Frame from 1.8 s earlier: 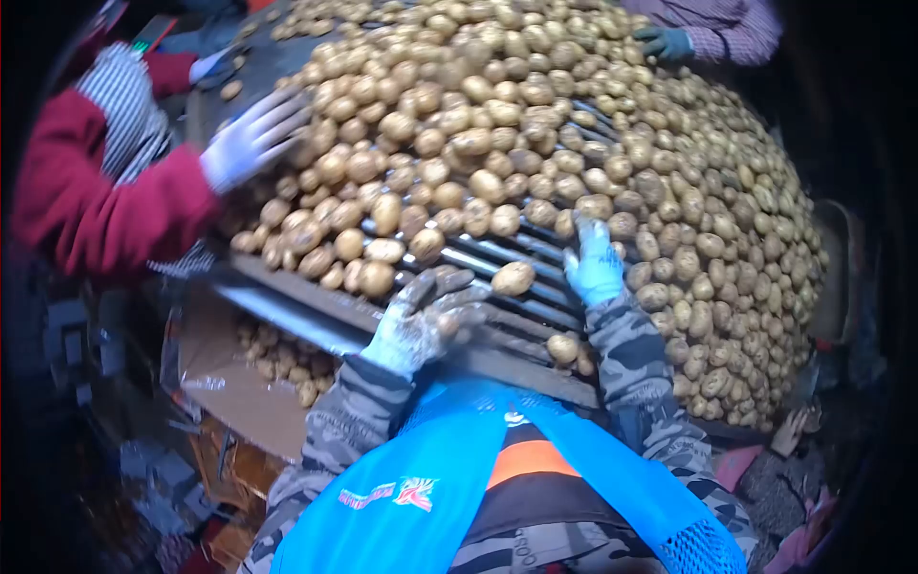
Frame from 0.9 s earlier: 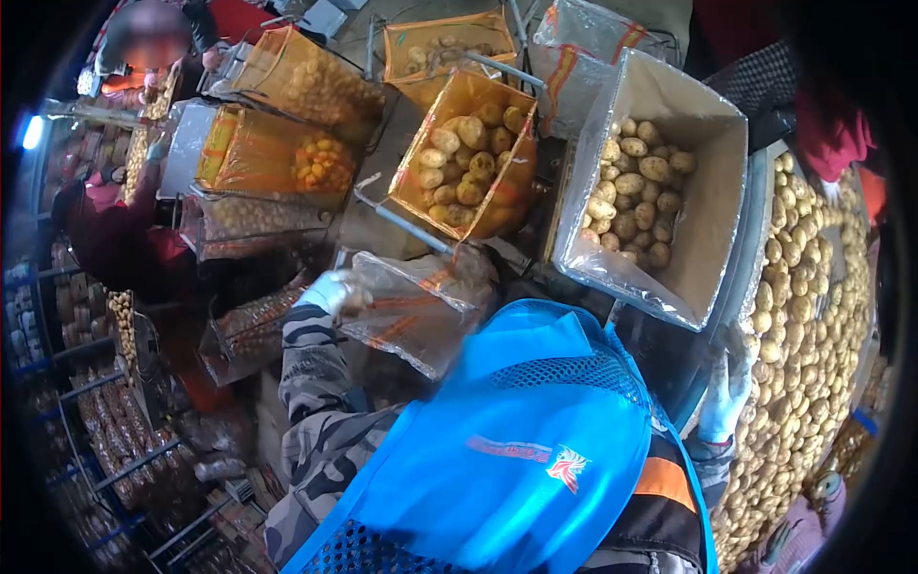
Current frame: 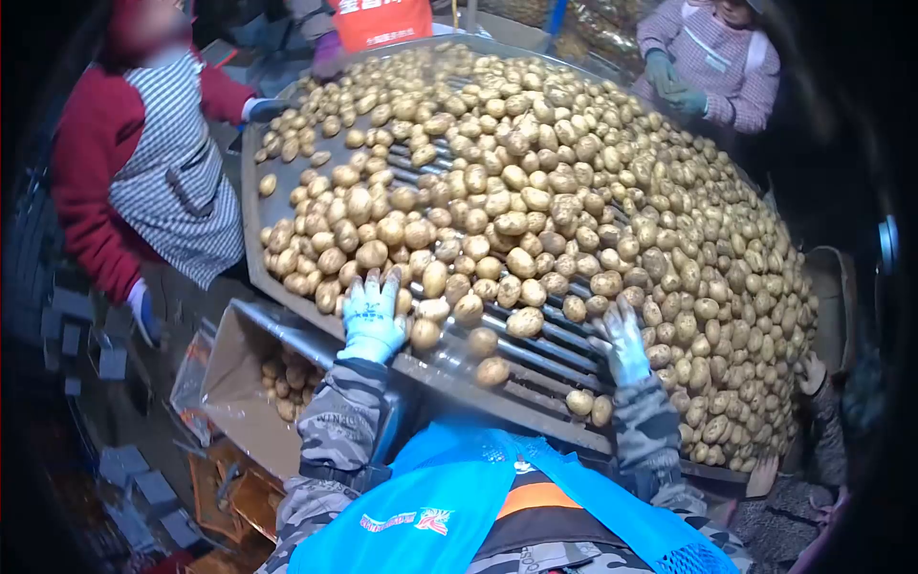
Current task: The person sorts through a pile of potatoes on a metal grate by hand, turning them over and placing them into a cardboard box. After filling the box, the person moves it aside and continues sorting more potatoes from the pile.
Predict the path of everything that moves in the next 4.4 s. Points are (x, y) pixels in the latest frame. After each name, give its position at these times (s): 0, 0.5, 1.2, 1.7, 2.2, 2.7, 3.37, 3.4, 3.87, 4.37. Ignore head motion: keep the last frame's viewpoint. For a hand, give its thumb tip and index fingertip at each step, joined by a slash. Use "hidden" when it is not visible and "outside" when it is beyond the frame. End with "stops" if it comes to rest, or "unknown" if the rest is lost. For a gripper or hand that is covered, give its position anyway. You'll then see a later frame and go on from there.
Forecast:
oblong yellow potato: hidden hidden hidden hidden hidden (549, 294) (582, 366) (586, 366) (620, 352) (548, 345)
oval yellow potato: hidden hidden hidden hidden hidden hidden (599, 394) (604, 394) (635, 382) (618, 381)
round pale potato: hidden hidden hidden hidden hidden hidden (566, 291) (566, 291) (588, 284) (517, 333)
left hand: (406, 316)/(398, 274) (397, 185)/(396, 158) (458, 203)/(461, 191) (401, 296)/(407, 263) (499, 256)/(504, 238) (437, 278)/(441, 260) (580, 370)/(581, 337) (573, 347)/(575, 317) (592, 295)/(590, 270) (560, 374)/(551, 323)
right hand: (606, 317)/(621, 297) (491, 157)/(507, 141) (509, 295)/(513, 253) (565, 301)/(562, 264) (579, 362)/(569, 339) (550, 335)/(553, 295) (606, 365)/(579, 337) (614, 365)/(584, 338) (649, 353)/(624, 333) (634, 341)/(615, 318)

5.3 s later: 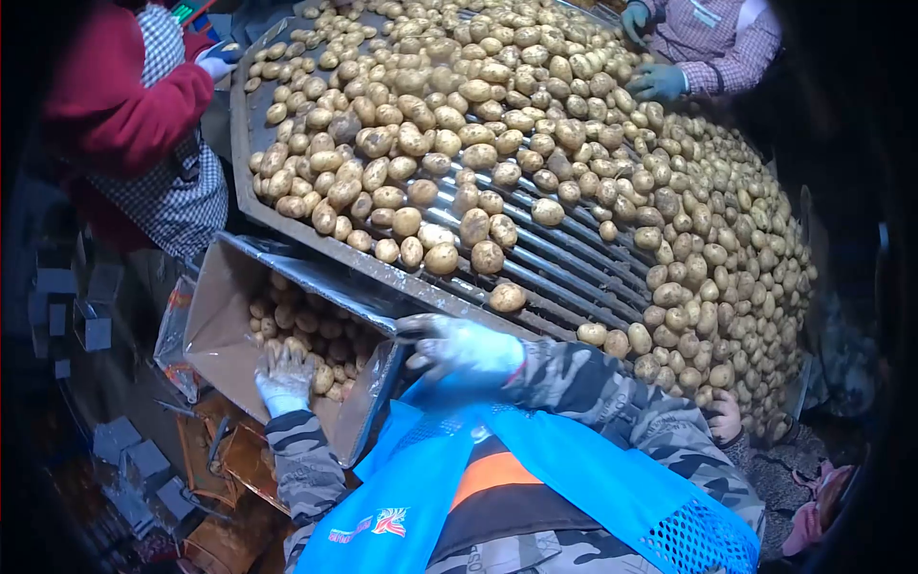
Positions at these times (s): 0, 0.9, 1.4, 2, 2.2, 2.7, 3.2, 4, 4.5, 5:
small brown potato: (506, 297) (477, 270) (349, 550) hidden hidden hidden hidden hidden hidden hidden
left hand: (259, 354)/(273, 337) (478, 286)/(469, 246) (344, 546)/(349, 537) (347, 472)/(340, 452) (452, 389)/(456, 355) (468, 275)/(463, 248) (465, 281)/(469, 246) (529, 314)/(554, 275) (641, 371)/(668, 361) (547, 251)/(572, 216)
right hand: (419, 351)/(398, 328) (524, 309)/(487, 300) (451, 302)/(433, 294) (558, 264)/(544, 244) (610, 269)/(586, 272) (540, 225)/(523, 213) (642, 186)/(652, 196) (695, 312)/(708, 301) (724, 353)/(713, 332) (624, 190)/(656, 191)

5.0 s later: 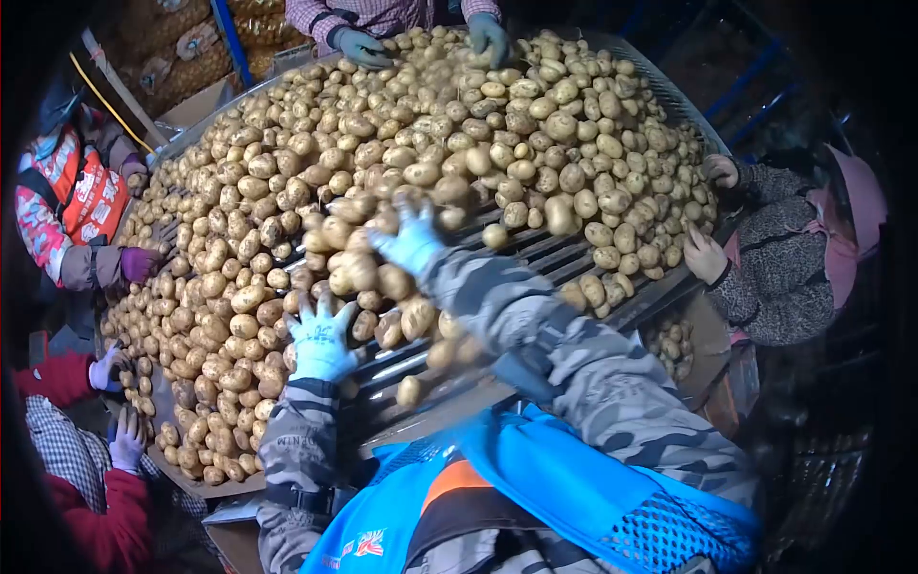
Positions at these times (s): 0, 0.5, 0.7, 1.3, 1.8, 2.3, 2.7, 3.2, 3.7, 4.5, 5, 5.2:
handful of small potatoes: hidden hidden hidden hidden hidden hidden hidden hidden hidden (411, 317) (424, 340) (454, 362)
speckled yellow potato: hidden hidden hidden hidden hidden hidden hidden hidden hidden (425, 239) (445, 258) (435, 262)
left hand: (360, 354)/(351, 307) (281, 368)/(269, 327) (409, 389)/(399, 353) (323, 296)/(312, 268) (254, 281)/(237, 251) (390, 320)/(387, 316) (328, 273)/(329, 256) (327, 280)/(321, 269) (302, 286)/(302, 272) (363, 297)/(404, 279) (368, 313)/(404, 292) (417, 326)/(440, 312)
right hand: (367, 238)/(401, 194) (509, 332)/(506, 283) (459, 375)/(444, 329) (425, 319)/(407, 297) (323, 273)/(324, 272) (380, 258)/(372, 247) (446, 243)/(430, 220) (419, 257)/(414, 243) (391, 191)/(392, 191) (440, 219)/(408, 225) (457, 237)/(421, 240) (453, 242)/(419, 238)

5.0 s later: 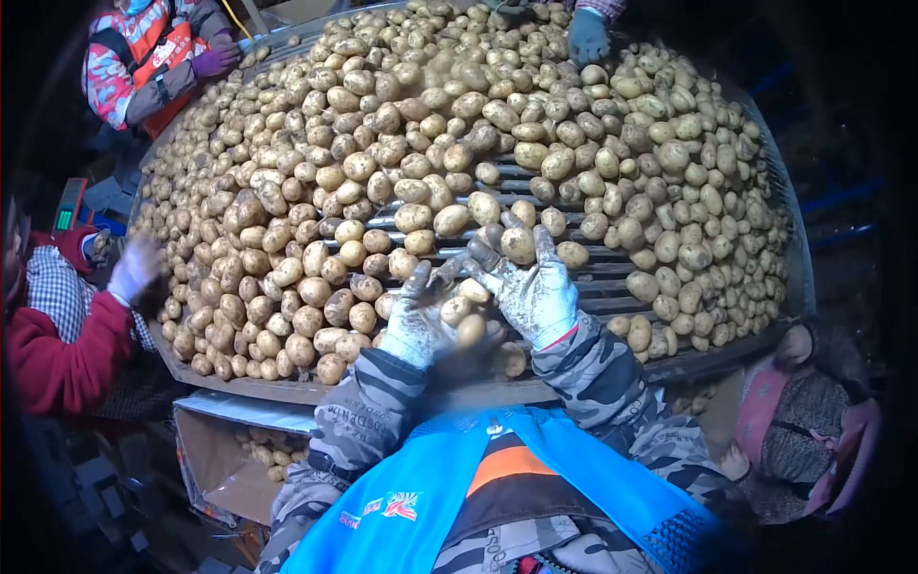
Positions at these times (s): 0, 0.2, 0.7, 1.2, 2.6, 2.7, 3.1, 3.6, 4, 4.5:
handful of small potatoes: (463, 319) (485, 355) (515, 413) (459, 432) hidden hidden hidden hidden hidden hidden
left hand: (417, 270)/(462, 262) (463, 304)/(492, 298) (516, 395)/(542, 378) (472, 407)/(500, 386) (308, 392)/(283, 358) (399, 398)/(396, 359) (382, 325)/(380, 284) (393, 331)/(387, 301) (396, 398)/(389, 391) (353, 412)/(354, 373)
right hand: (539, 229)/(500, 217) (534, 234)/(500, 214) (563, 333)/(575, 292) (473, 359)/(475, 314) (585, 354)/(601, 324) (594, 368)/(617, 332) (492, 337)/(498, 278) (558, 355)/(558, 313) (460, 381)/(440, 367) (448, 352)/(451, 303)

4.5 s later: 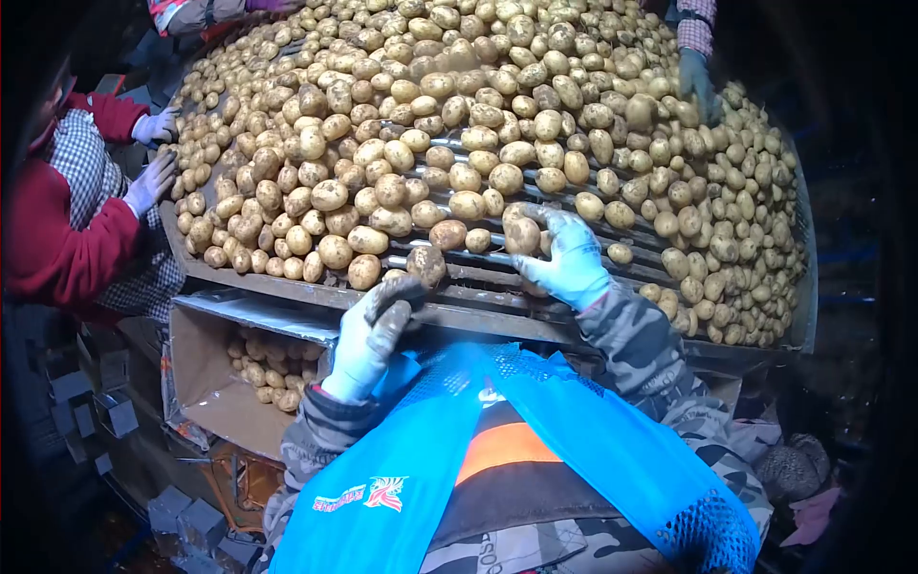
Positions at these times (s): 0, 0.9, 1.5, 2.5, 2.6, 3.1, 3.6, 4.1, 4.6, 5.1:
small round potato: hidden hidden (362, 348) (405, 566) (406, 563) hidden hidden hidden hidden hidden
left hand: (402, 307)/(407, 270) (392, 323)/(427, 313) (311, 347)/(355, 313) (391, 571)/(392, 566) (395, 564)/(396, 560) (306, 521)/(290, 524) (429, 347)/(432, 311) (421, 283)/(408, 227) (380, 191)/(376, 153) (400, 93)/(399, 68)
right hand: (507, 267)/(516, 222) (484, 271)/(478, 227) (430, 283)/(432, 226) (385, 295)/(371, 266) (391, 293)/(375, 266) (472, 246)/(468, 188) (506, 277)/(528, 212) (469, 280)/(503, 198) (377, 154)/(424, 128) (576, 102)/(605, 79)

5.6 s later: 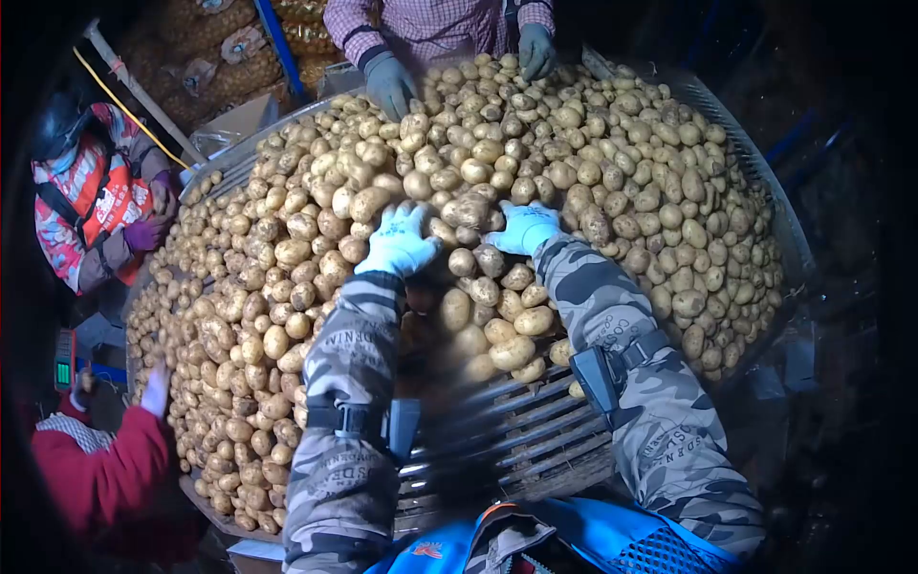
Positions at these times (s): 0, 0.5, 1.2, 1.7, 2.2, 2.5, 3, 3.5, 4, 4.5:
large mud-stained potato: hidden hidden (407, 391) (407, 391) (407, 391) (413, 380) (433, 488) (423, 526) (447, 541) (470, 535)
left hand: (438, 243)/(426, 209) (398, 373)/(379, 329) (355, 444)/(336, 412) (455, 481)/(451, 446) (397, 446)/(390, 411) (419, 396)/(406, 356) (408, 476)/(403, 461) (433, 545)/(398, 499) (416, 539)/(416, 516) (448, 539)/(443, 516)
right hand: (486, 243)/(505, 203) (398, 369)/(401, 302) (483, 486)/(463, 450) (480, 480)/(465, 449) (535, 404)/(527, 367) (478, 419)/(467, 376) (441, 521)/(419, 461) (438, 559)/(408, 501) outside/(423, 530) (473, 550)/(446, 515)

